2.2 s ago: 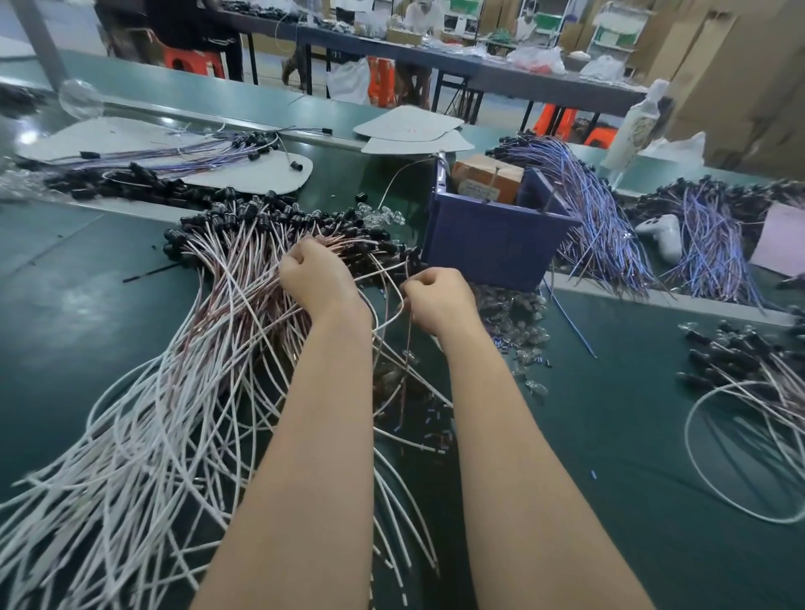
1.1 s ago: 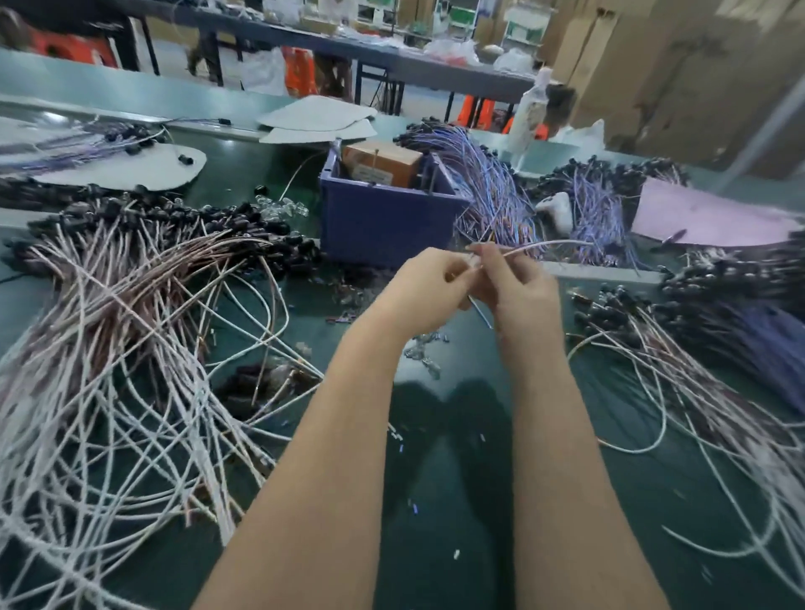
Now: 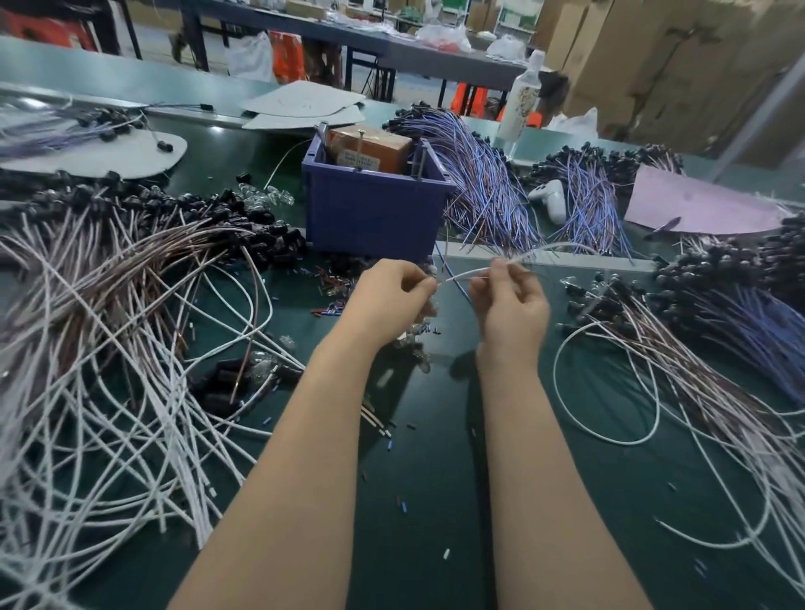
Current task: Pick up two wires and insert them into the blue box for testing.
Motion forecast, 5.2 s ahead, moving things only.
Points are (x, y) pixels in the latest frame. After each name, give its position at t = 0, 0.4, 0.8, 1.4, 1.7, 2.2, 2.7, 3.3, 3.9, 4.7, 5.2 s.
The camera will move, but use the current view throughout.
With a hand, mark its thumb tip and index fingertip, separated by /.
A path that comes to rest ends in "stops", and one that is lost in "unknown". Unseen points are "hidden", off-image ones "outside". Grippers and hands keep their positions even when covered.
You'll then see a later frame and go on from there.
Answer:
white and brown wire pair with black socket: (541, 249) (511, 214) (563, 231) (536, 192) (555, 189) (586, 206) (618, 257) (559, 296) (433, 295) (395, 365) (403, 374)
left hand: (431, 278)/(437, 292) (433, 271)/(435, 285) (417, 274)/(425, 285) (425, 277)/(434, 280) (431, 274)/(437, 267) (452, 281)/(451, 298) (358, 252)/(361, 250) (447, 248)/(465, 260) (369, 179)/(390, 198) (341, 193)/(350, 193) (361, 182)/(365, 195)
right hand: (494, 260)/(497, 263) (447, 269)/(445, 266) (475, 265)/(480, 269) (453, 269)/(450, 268) (453, 268)/(454, 271) (469, 264)/(470, 267) (501, 273)/(503, 277) (446, 255)/(446, 251) (413, 203)/(407, 211) (425, 216)/(422, 205) (413, 222)/(411, 210)

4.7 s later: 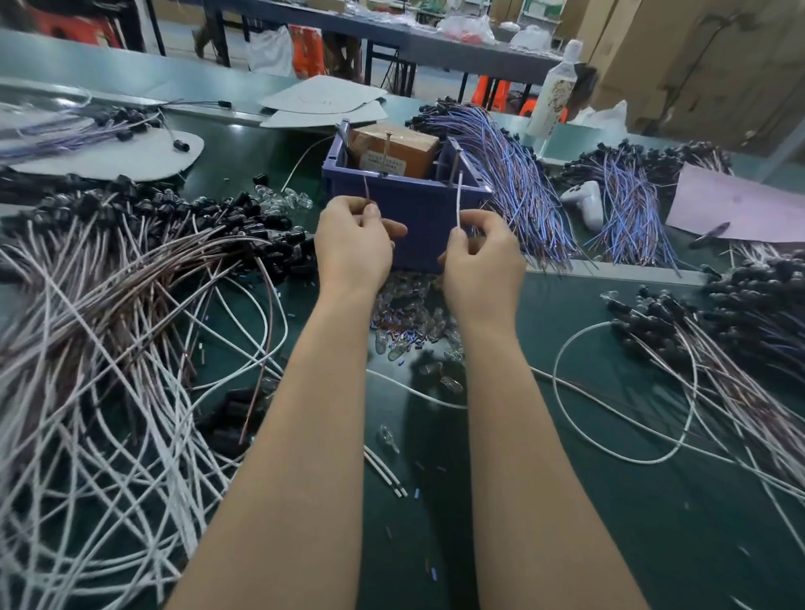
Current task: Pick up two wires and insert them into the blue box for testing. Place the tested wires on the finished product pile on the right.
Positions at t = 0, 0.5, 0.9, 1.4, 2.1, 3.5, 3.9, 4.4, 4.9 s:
white and brown wire pair with black socket: (421, 394) (429, 405) (434, 408) (432, 414) (431, 403) (512, 353) (453, 406) (435, 426) (438, 429)
left hand: (364, 200)/(373, 200) (386, 189)/(390, 202) (377, 183)/(386, 197) (364, 191)/(374, 201) (386, 187)/(393, 200) (282, 225)/(275, 218) (425, 248)/(434, 264) (444, 280)/(443, 296) (445, 278)/(437, 296)
right hand: (457, 226)/(454, 214) (444, 234)/(440, 220) (440, 238)/(435, 225) (459, 231)/(455, 226) (447, 229)/(446, 206) (352, 297)/(361, 303) (444, 265)/(433, 285) stops

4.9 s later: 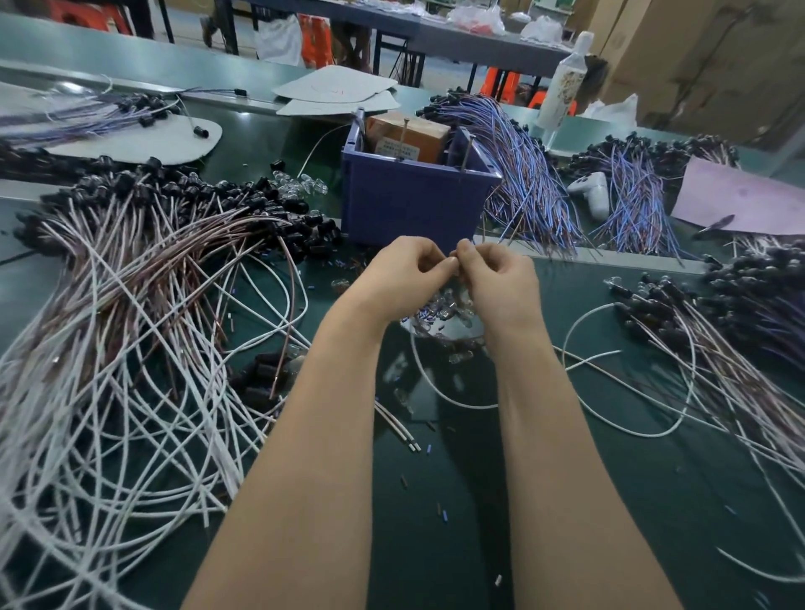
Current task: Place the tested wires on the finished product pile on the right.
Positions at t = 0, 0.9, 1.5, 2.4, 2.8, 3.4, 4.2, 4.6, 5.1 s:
white and brown wire pair with black socket: (447, 399) (451, 419) (453, 422) (453, 408) (468, 413) (465, 371) (471, 370) (474, 389) (479, 399)
left hand: (456, 257)/(448, 275) (463, 264)/(454, 284) (457, 267)/(440, 288) (450, 233)/(450, 253) (422, 238)/(422, 272) (443, 254)/(449, 238) (459, 251)/(472, 239) (467, 246)/(471, 250) (469, 240)/(470, 247)
right hand: (458, 244)/(450, 263) (463, 249)/(451, 264) (456, 252)/(443, 271) (466, 267)/(452, 260) (377, 407)/(414, 409) (472, 212)/(469, 214) (466, 224)/(470, 233) (479, 225)/(480, 239) (494, 305)/(507, 310)

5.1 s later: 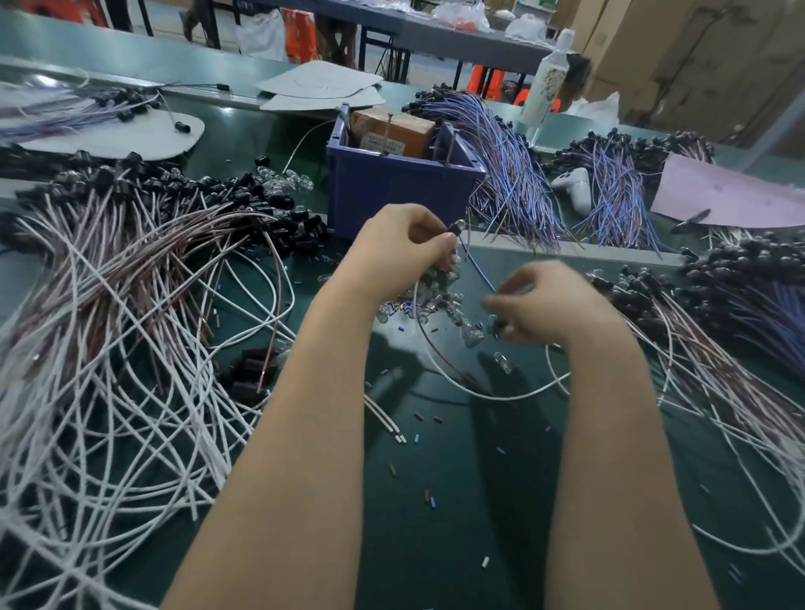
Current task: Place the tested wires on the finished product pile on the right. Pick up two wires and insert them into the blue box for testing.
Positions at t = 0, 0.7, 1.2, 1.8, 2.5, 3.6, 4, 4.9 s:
white and brown wire pair with black socket: (465, 390) (422, 388) (371, 362) (373, 365) (371, 375) (373, 267) (412, 287) (429, 341)
left hand: (454, 233)/(454, 240) (371, 234)/(350, 229) (534, 376)/(504, 354) (538, 380)/(518, 359) (527, 364)/(516, 363) (367, 186)/(373, 184) (356, 217)/(362, 210) (375, 195)/(400, 213)
right hand: (479, 297)/(492, 302) (470, 338)/(476, 342) (572, 238)/(565, 223) (599, 247)/(601, 231) (576, 238)/(576, 224) (397, 339)/(373, 332) (507, 197)/(493, 194) (471, 200)/(465, 186)

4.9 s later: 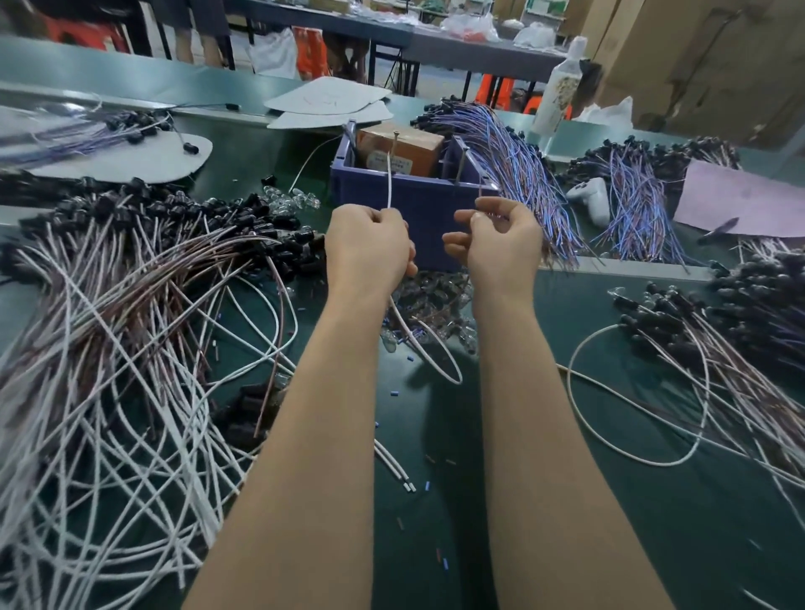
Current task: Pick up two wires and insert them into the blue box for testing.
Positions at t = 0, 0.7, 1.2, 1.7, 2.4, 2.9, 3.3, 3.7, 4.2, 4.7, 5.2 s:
white and brown wire pair with black socket: (440, 370) (434, 376) (437, 377) (437, 378) (440, 378) (438, 376) (431, 379) (430, 382) (409, 394) (432, 404) (400, 447)
left hand: (381, 217)/(408, 236) (378, 217)/(404, 229) (390, 222)/(411, 234) (387, 220)/(410, 233) (394, 221)/(417, 236) (392, 221)/(415, 234) (392, 222)/(412, 236) (394, 224)/(416, 239) (396, 211)/(418, 224) (410, 312)/(372, 306) (410, 263)/(394, 258)
right hand: (483, 219)/(477, 205) (471, 214)/(459, 202) (468, 213)/(457, 200) (466, 214)/(456, 201) (464, 217)/(455, 198) (467, 215)/(458, 192) (462, 219)/(452, 197) (461, 221)/(451, 201) (464, 234)/(446, 224) (473, 346)/(472, 374) (621, 221)/(621, 208)

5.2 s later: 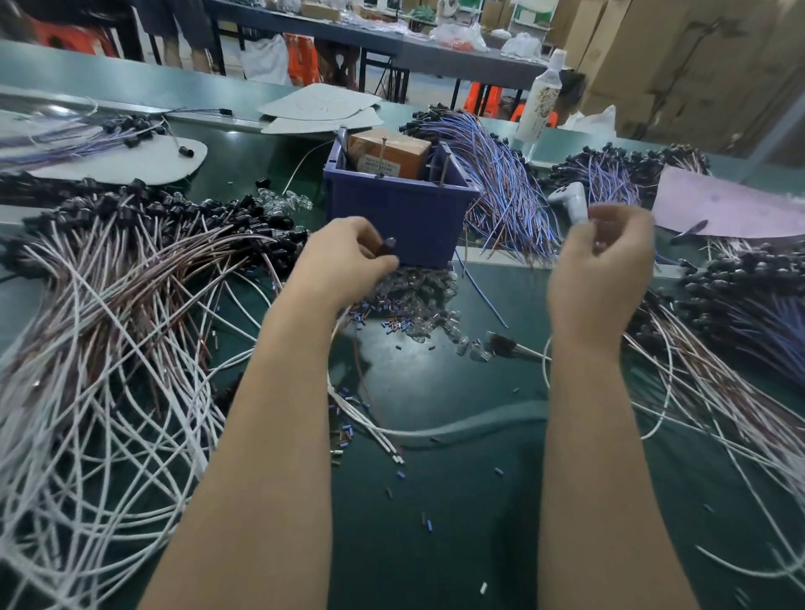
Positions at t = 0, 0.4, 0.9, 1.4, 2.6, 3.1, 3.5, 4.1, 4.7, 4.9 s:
white and brown wire pair with black socket: (390, 431) (373, 487) (377, 493) (368, 457) (375, 421) (390, 453) (391, 459) (395, 465) (444, 241) (460, 193)
left hand: (398, 259)/(383, 254) (443, 284)/(434, 278) (454, 276)/(442, 278) (410, 261)/(411, 251) (416, 287)/(427, 273) (423, 285)/(434, 277) (435, 282)/(435, 281) (448, 255)/(449, 248) (439, 223)/(450, 237) (355, 196)/(348, 190)
right hand: (585, 219)/(586, 207) (438, 260)/(431, 273) (450, 254)/(442, 269) (432, 293)/(430, 286) (434, 262)/(429, 252) (440, 268)/(429, 262) (444, 265)/(441, 258) (447, 245)/(450, 239) (452, 235)/(440, 247) (533, 226)/(514, 236)

